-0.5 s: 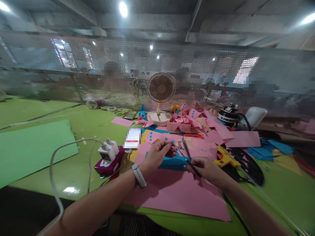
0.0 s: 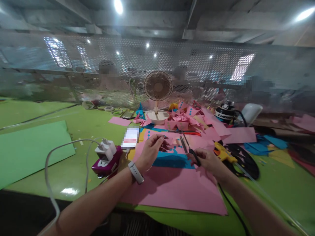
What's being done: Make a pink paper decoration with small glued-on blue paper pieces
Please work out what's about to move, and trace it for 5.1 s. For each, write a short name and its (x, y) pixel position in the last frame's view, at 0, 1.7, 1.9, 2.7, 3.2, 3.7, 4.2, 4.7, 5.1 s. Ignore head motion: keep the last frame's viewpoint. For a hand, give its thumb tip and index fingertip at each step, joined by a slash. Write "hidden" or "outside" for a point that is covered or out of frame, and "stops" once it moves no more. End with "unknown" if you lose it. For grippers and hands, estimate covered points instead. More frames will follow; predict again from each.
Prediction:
dark-handled scissors: (190, 151) (183, 145) stops
left hand: (166, 137)/(167, 140) (187, 184)/(182, 189) (185, 182)/(175, 186) (181, 158)/(173, 167) (160, 131)/(160, 136) (158, 138)/(156, 142) (159, 139)/(158, 144) (160, 140)/(158, 146) (160, 138)/(160, 147)

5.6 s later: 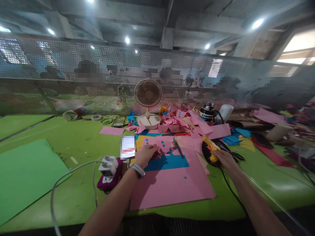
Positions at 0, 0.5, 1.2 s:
yellow hot glue gun: (211, 147) (205, 146) (190, 139)
right hand: (210, 151)/(210, 155) (204, 151)/(203, 150) (187, 145)/(184, 142)

